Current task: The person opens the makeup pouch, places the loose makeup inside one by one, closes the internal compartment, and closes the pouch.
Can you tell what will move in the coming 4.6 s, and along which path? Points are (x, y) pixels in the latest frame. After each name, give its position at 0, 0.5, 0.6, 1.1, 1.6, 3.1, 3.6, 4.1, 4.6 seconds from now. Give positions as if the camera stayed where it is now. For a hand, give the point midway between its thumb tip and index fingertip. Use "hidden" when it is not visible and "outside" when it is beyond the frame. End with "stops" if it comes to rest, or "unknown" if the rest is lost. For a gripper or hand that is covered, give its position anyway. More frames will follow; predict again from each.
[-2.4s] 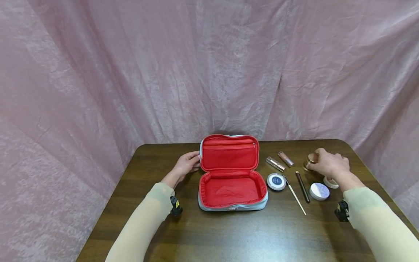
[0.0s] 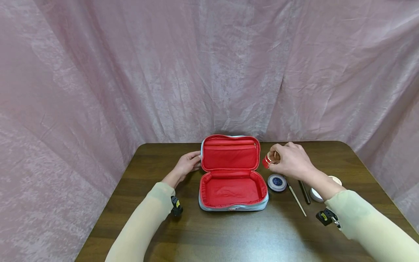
red jar with gold lid: (270, 159) (251, 174) (250, 176) (248, 180) stops
right hand: (269, 161) (249, 174) (248, 176) (248, 181) (247, 181) (274, 164) (294, 168) (314, 186) (314, 193)

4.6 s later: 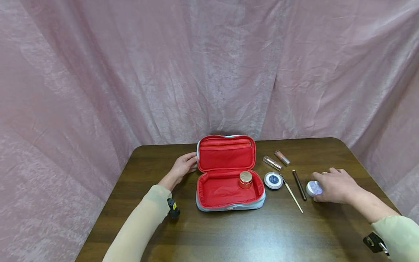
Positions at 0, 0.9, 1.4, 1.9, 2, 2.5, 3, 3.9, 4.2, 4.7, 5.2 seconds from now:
white and lavender round jar: (315, 189) (315, 189) (314, 189) (316, 185) (316, 182) (317, 174) (302, 164) (251, 162) (237, 168) (228, 179) (229, 183)
right hand: (309, 190) (309, 190) (310, 189) (311, 184) (312, 182) (311, 175) (296, 164) (248, 163) (234, 169) (225, 180) (226, 182)

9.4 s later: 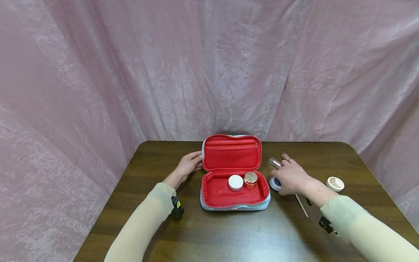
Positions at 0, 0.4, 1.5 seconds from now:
round compact with blue center: (278, 183) (277, 183) (251, 181)
right hand: (274, 184) (274, 183) (246, 181)

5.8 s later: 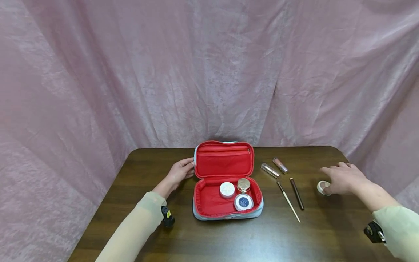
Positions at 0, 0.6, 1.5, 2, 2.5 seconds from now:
round cream concealer palette: (325, 188) (324, 188) (319, 180) (316, 175) (271, 169)

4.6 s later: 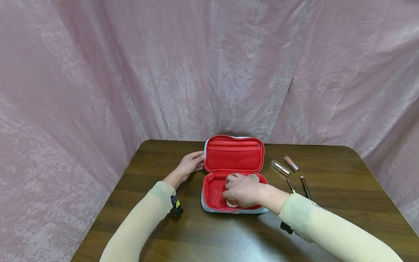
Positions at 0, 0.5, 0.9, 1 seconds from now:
right hand: (230, 200) (228, 199) (235, 182) (237, 179)

